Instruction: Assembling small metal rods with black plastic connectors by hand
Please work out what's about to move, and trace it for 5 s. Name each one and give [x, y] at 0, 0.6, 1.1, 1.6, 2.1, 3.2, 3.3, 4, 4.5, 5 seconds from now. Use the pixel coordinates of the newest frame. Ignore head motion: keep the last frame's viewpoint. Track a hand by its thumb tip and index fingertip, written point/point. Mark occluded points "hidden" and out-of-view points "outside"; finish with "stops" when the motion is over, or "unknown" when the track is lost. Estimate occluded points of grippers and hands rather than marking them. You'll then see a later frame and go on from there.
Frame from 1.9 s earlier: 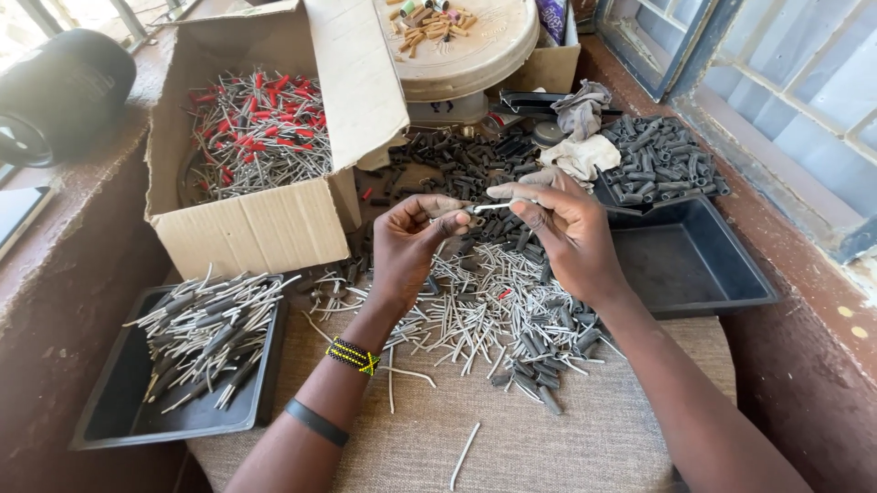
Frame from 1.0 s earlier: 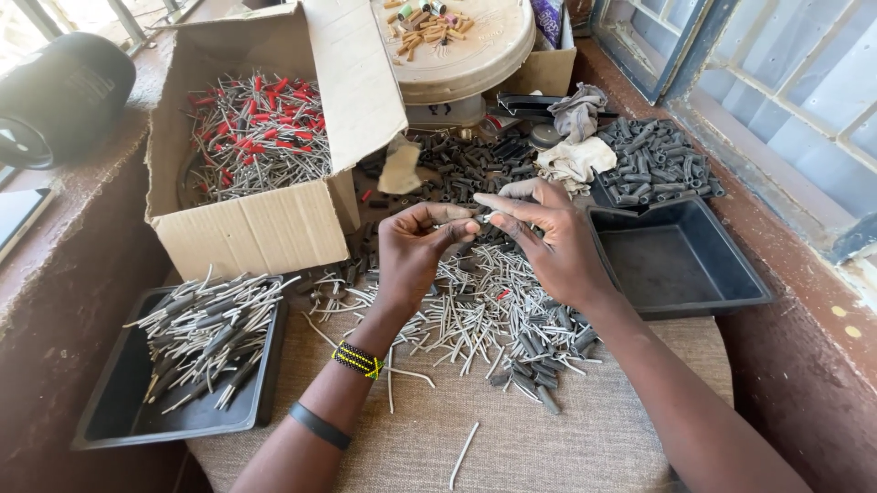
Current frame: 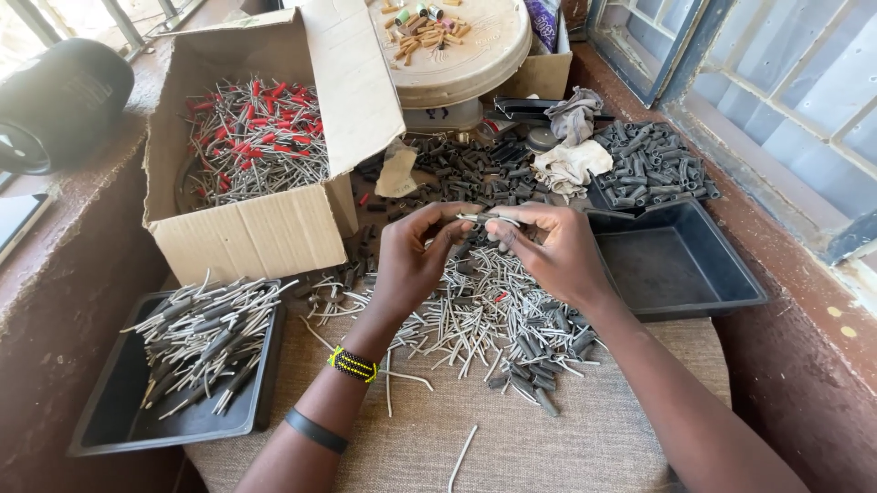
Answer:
metal rods with black connector: [482, 219] [491, 218] [472, 230] [345, 255] hidden hidden hidden hidden hidden hidden
left hand: [468, 223]/[476, 207] [464, 217]/[469, 213] [451, 222]/[448, 249] [461, 254]/[464, 266] [471, 236]/[467, 249] [431, 281]/[446, 265] [432, 267]/[441, 256] [434, 223]/[429, 209] [432, 216]/[438, 206] [441, 210]/[450, 195]
right hand: [492, 230]/[487, 217] [494, 226]/[493, 207] [475, 236]/[479, 216] [349, 263]/[348, 239] [235, 343]/[228, 333] [496, 270]/[485, 266] [502, 271]/[490, 258] [374, 381]/[388, 335] [431, 294]/[422, 291] [481, 221]/[475, 209]

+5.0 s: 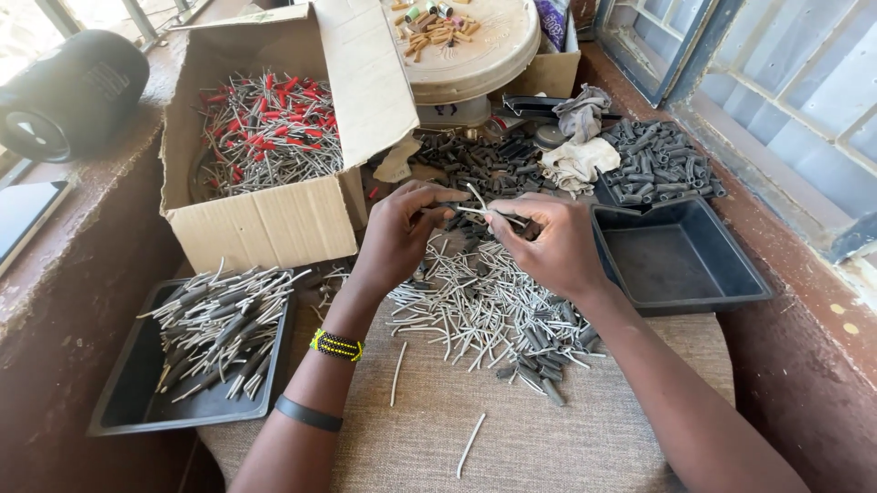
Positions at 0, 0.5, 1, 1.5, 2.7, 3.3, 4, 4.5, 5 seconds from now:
metal rods with black connector: [473, 208] [475, 204] [479, 210] [473, 203] [493, 212] [485, 221] [488, 211] [487, 211] [484, 222]
left hand: [451, 205]/[460, 189] [453, 204]/[454, 184] [476, 218]/[468, 193] [466, 208]/[462, 193] [480, 220]/[477, 207] [464, 209]/[486, 203] [469, 211]/[485, 199] [464, 212]/[481, 202] [476, 216]/[493, 203]
right hand: [490, 215]/[484, 204] [501, 211]/[486, 205] [494, 206]/[487, 201] [516, 198]/[509, 189] [527, 182]/[510, 191] [507, 201]/[488, 214] [540, 181]/[516, 176] [515, 200]/[511, 193] [500, 217]/[496, 210]

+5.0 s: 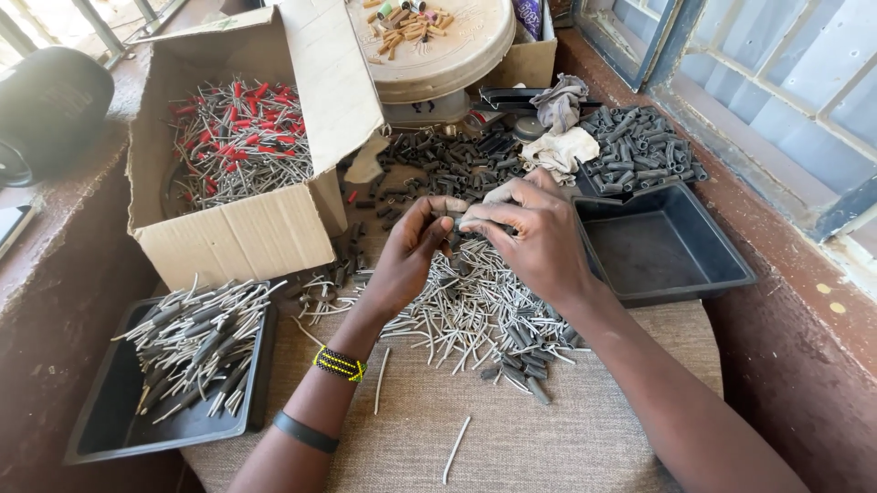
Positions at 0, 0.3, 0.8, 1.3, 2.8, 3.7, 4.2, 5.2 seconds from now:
left hand: [450, 217]/[467, 203] [446, 219]/[461, 202] [439, 227]/[456, 205] [434, 223]/[446, 195] [375, 251]/[391, 233] [405, 255]/[420, 238] [475, 287]/[474, 272] [459, 228]/[455, 223]
right hand: [474, 217]/[469, 210] [469, 217]/[460, 217] [457, 237]/[455, 225] [449, 239]/[449, 208] [460, 304]/[438, 242] [497, 240]/[471, 219] [493, 225]/[480, 221] [475, 235]/[469, 220]

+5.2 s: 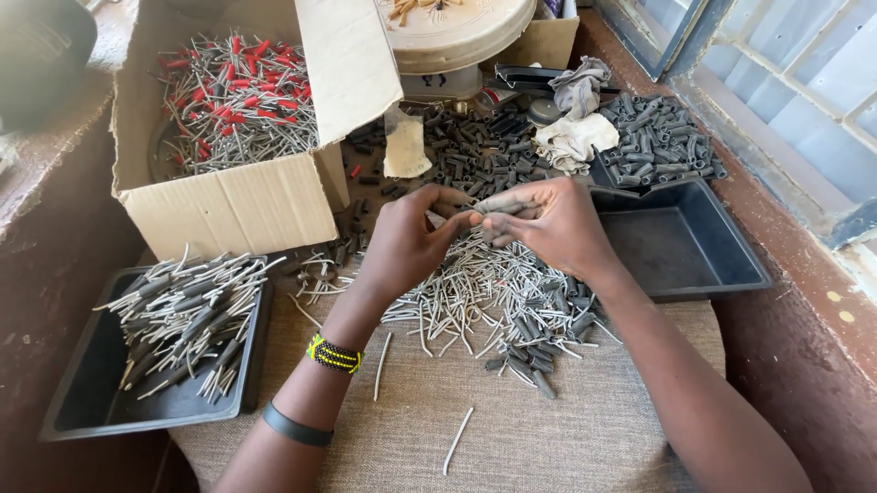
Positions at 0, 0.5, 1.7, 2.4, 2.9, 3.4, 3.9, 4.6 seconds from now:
metal rods with black connector: [478, 210] [473, 240] [474, 220] [471, 209] [471, 208] [478, 212] [483, 212] [482, 202]
left hand: [471, 215]/[466, 209] [453, 276]/[450, 276] [440, 251]/[437, 252] [452, 210]/[459, 202] [455, 208]/[462, 201] [466, 202]/[472, 196] [472, 206]/[475, 202] [471, 206]/[471, 205]
right hand: [488, 223]/[482, 208] [485, 242]/[468, 241] [487, 221]/[482, 206] [495, 198]/[488, 189] [489, 201]/[483, 197] [494, 208]/[489, 201] [496, 218]/[492, 208] [501, 197]/[488, 187]

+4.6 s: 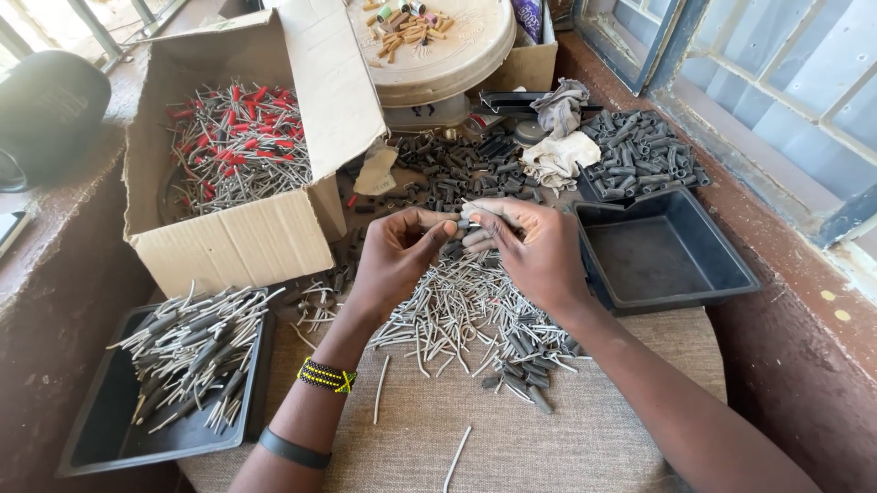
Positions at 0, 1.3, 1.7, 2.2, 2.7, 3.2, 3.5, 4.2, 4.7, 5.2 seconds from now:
metal rods with black connector: [466, 223] [464, 224] [460, 226] [447, 222] [457, 225] [461, 230] [457, 230] [326, 256] [154, 380] hidden
left hand: [456, 227]/[457, 226] [454, 227]/[451, 217] [461, 230]/[457, 218] [438, 226]/[438, 215] [440, 226]/[442, 219] [448, 228]/[449, 221] [453, 231]/[451, 219] [354, 255]/[358, 242] [190, 363]/[179, 358] [423, 238]/[433, 230]
right hand: [482, 217]/[469, 209] [486, 225]/[482, 216] [483, 226]/[476, 213] [478, 289]/[476, 282] [484, 223]/[478, 216] [479, 226]/[467, 216] [466, 233]/[464, 215] [464, 232]/[468, 205] [471, 243]/[469, 221] [494, 204]/[482, 201]

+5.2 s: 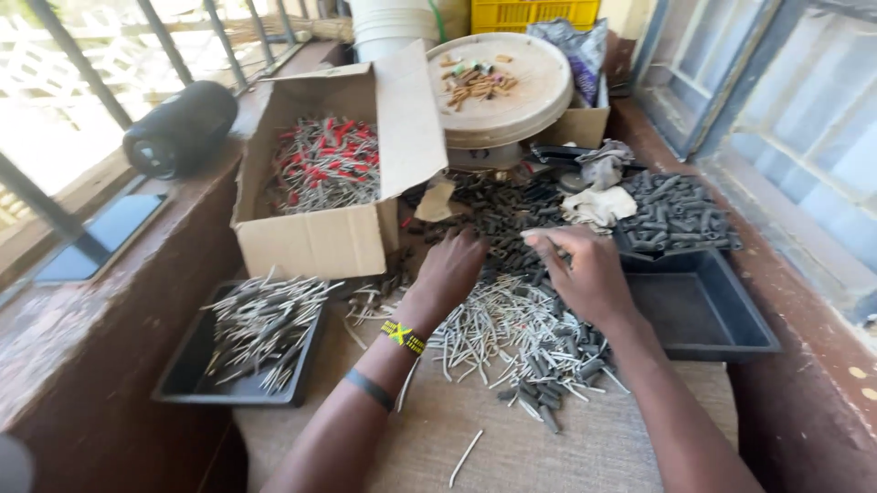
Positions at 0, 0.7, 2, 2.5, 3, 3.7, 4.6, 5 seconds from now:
metal rods with black connector: hidden hidden hidden [485, 264] [494, 255] [497, 261] [498, 250] [499, 254]
left hand: [468, 261]/[479, 255] [472, 277]/[480, 267] [454, 256]/[462, 249] [472, 251]/[478, 244] [476, 250]/[479, 244] [487, 261]/[490, 252] [482, 255]/[485, 247] [492, 255]/[493, 247]
right hand: [535, 236]/[525, 233] [517, 320]/[523, 296] [473, 340]/[475, 307] [510, 278]/[502, 276] [522, 263]/[513, 250] [517, 268]/[502, 253] [523, 237]/[526, 228] [501, 248]/[508, 241]

